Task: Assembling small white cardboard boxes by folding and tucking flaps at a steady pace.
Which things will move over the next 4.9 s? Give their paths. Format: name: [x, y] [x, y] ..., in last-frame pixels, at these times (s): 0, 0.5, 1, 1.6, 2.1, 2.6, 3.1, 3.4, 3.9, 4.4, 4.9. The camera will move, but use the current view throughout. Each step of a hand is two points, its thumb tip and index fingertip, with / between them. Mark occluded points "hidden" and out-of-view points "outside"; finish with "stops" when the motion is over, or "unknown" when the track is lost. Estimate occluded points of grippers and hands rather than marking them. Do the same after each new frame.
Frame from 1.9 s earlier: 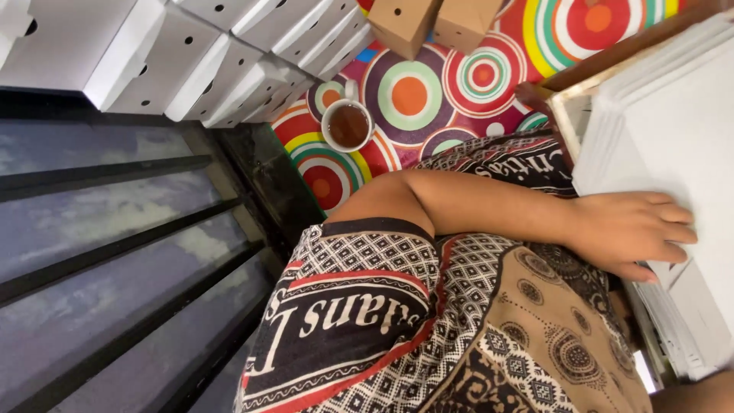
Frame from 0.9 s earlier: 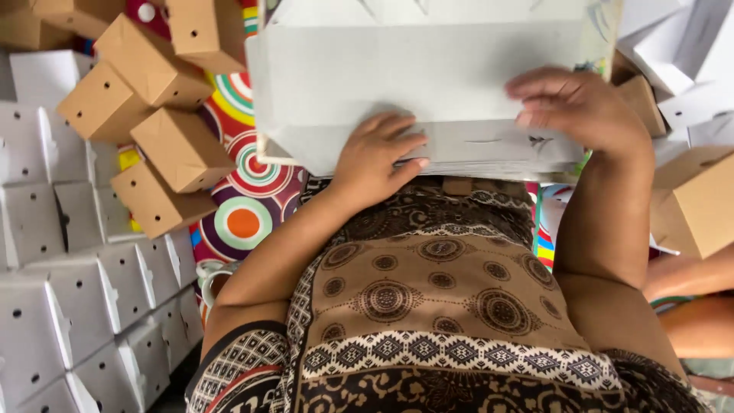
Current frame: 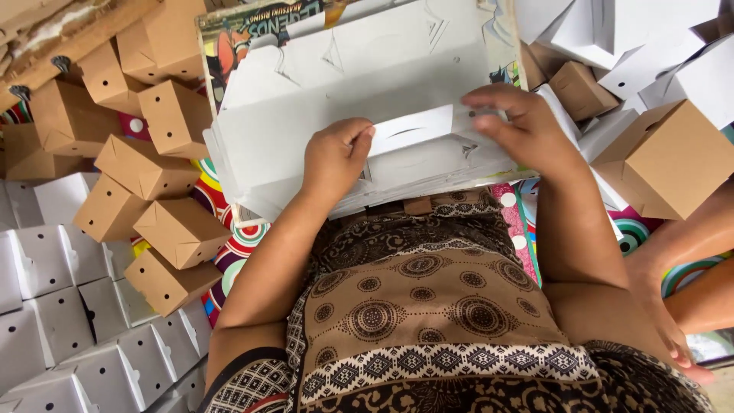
white cardboard box (folded from a flat blank): [361, 103] [358, 99] [362, 104] [348, 59] [341, 87] [344, 86] [341, 83] [384, 100] [410, 104] [422, 94] [422, 75]
left hand: [369, 134]/[376, 132] [362, 131]/[370, 132] [393, 154]/[396, 144] [305, 48]/[305, 34] [307, 105]/[298, 108] [344, 122]/[329, 113] [357, 126]/[342, 107] [392, 174]/[383, 130] [356, 183]/[371, 163] [367, 152]/[379, 153] [372, 133]/[387, 133]
right hand: [474, 128]/[467, 109] [467, 110]/[470, 103] [433, 139]/[416, 143] [424, 137]/[446, 104] [394, 145]/[391, 143] [395, 114]/[386, 118] [365, 111]/[367, 103] [419, 38]/[418, 26] [438, 57]/[447, 44] [477, 167]/[462, 155] [480, 88]/[476, 94]

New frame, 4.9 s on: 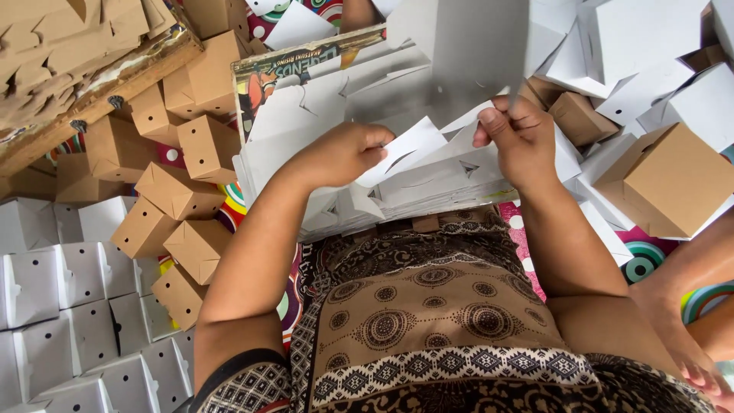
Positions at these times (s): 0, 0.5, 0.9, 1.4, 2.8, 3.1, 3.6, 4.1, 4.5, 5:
white cardboard box (folded from a flat blank): [430, 103] [416, 105] [381, 106] [331, 112] [348, 139] [339, 134] [362, 129] [366, 130] [359, 150] [402, 138]
left hand: [381, 152]/[395, 152] [387, 145]/[400, 151] [397, 145]/[402, 150] [340, 95]/[342, 96] [356, 140]/[342, 151] [347, 139]/[339, 151] [370, 131]/[364, 153] [387, 130]/[386, 146] [392, 140]/[387, 143] [446, 216]/[441, 172]
right hand: [479, 112]/[476, 117] [457, 114]/[457, 123] [417, 144]/[421, 143] [402, 189]/[415, 128] [407, 139]/[391, 124] [410, 156]/[390, 139] [412, 148]/[400, 131] [412, 137]/[402, 118] [392, 179]/[422, 90] [454, 139]/[456, 149]

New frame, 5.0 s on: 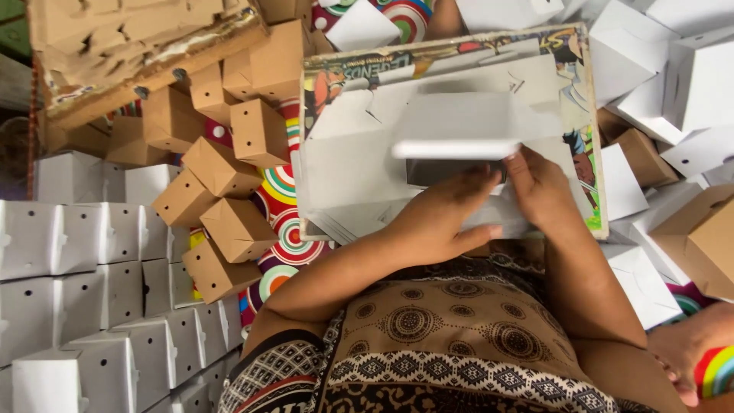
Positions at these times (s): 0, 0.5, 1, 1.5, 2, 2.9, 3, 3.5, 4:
white cardboard box (folded from a flat blank): [456, 143] [468, 139] [462, 137] [459, 139] [462, 132] [455, 128] [454, 125] [456, 122] hidden
left hand: [494, 228]/[495, 184] [398, 162]/[377, 112] [411, 144]/[409, 123] [412, 152]/[413, 134] [416, 142]/[416, 125] [434, 184]/[429, 130] [433, 188]/[434, 138] [427, 185]/[424, 138] [408, 204]/[405, 163]
right hand: [509, 152]/[506, 163] [552, 132]/[595, 120] [508, 137]/[506, 139] [504, 153]/[500, 140] [496, 148]/[501, 142] [495, 158]/[495, 114] [494, 158]/[488, 120] [501, 126]/[498, 112] [690, 33]/[654, 12]

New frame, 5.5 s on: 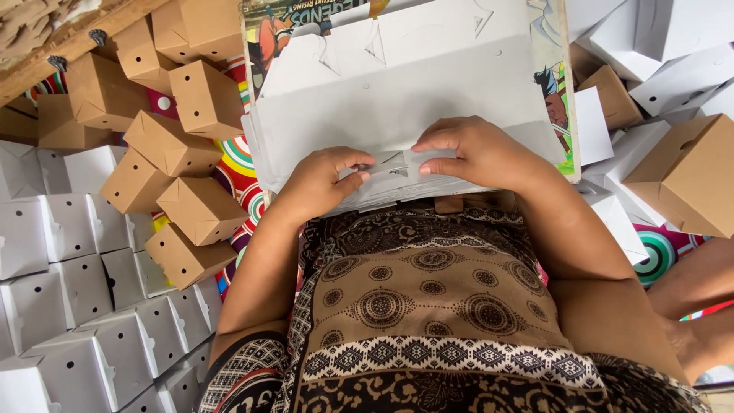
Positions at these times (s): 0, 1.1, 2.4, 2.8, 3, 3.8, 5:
white cardboard box (folded from a flat blank): [396, 103] [417, 102] [401, 96] [404, 86] [373, 32] [370, 73] [446, 91]
left hand: [362, 173]/[372, 162] [313, 112]/[324, 125] [411, 133]/[421, 127] [420, 106]/[429, 101] [358, 28]/[366, 20] [358, 83]/[346, 74] [375, 143]/[389, 139]
right hand: [422, 171]/[413, 154] [491, 171]/[494, 119] [470, 111]/[465, 119] [462, 95]/[458, 91] [434, 134]/[453, 98] [420, 126]/[414, 129] [505, 7]/[506, 16]

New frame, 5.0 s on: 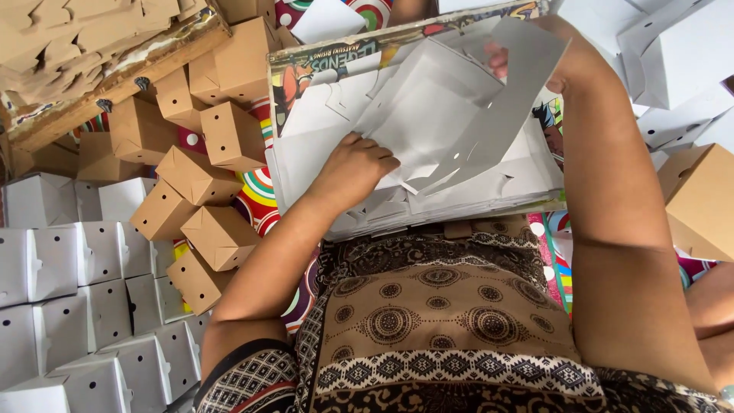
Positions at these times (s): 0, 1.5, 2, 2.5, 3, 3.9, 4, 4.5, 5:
white cardboard box (folded from a flat blank): [447, 120] [406, 115] [357, 92] [365, 124] [367, 152] [434, 129] [435, 133] [419, 138] [414, 148]
left hand: [382, 168]/[395, 164] [411, 152]/[416, 146] [358, 98]/[361, 101] [372, 115]/[358, 126] [434, 155]/[425, 147] [395, 164]/[362, 116] [401, 168]/[366, 118] [378, 141]/[367, 126] [371, 151]/[368, 142]
right hand: [498, 48]/[500, 56] [448, 144]/[451, 157] [427, 165]/[456, 122] [419, 158]/[412, 155] [419, 152]/[418, 135] [493, 132]/[489, 100] [490, 126]/[484, 98] [467, 139]/[467, 109] [460, 143]/[460, 127]

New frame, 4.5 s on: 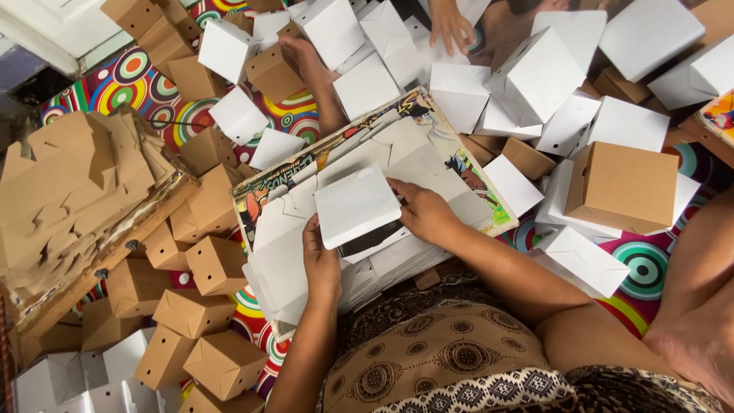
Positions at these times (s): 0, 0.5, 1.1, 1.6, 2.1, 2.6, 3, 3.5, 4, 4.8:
white cardboard box (folded from a flat blank): [360, 212] [358, 222] [360, 219] [358, 219] [358, 221] [357, 219] [383, 209] outside hidden hidden
flat white cardboard box blank: hidden hidden hidden hidden [297, 249] [297, 249] [297, 249] [297, 249] [297, 249] [332, 239]
left hand: [327, 226]/[317, 215] [325, 236]/[321, 228] [333, 244]/[322, 228] [341, 252]/[305, 229] [365, 265]/[331, 226] [350, 256]/[333, 228] [365, 267]/[345, 233] [370, 274]/[354, 239] [384, 289]/[382, 266] [373, 277]/[376, 266]
right hand: [396, 202]/[389, 179] [390, 207]/[389, 193] [396, 212]/[392, 208] [384, 222]/[390, 177] [384, 246]/[374, 196] [387, 235]/[385, 191] [410, 190]/[404, 170] [488, 118]/[450, 91] [432, 258]/[418, 243] [418, 240]/[417, 242]

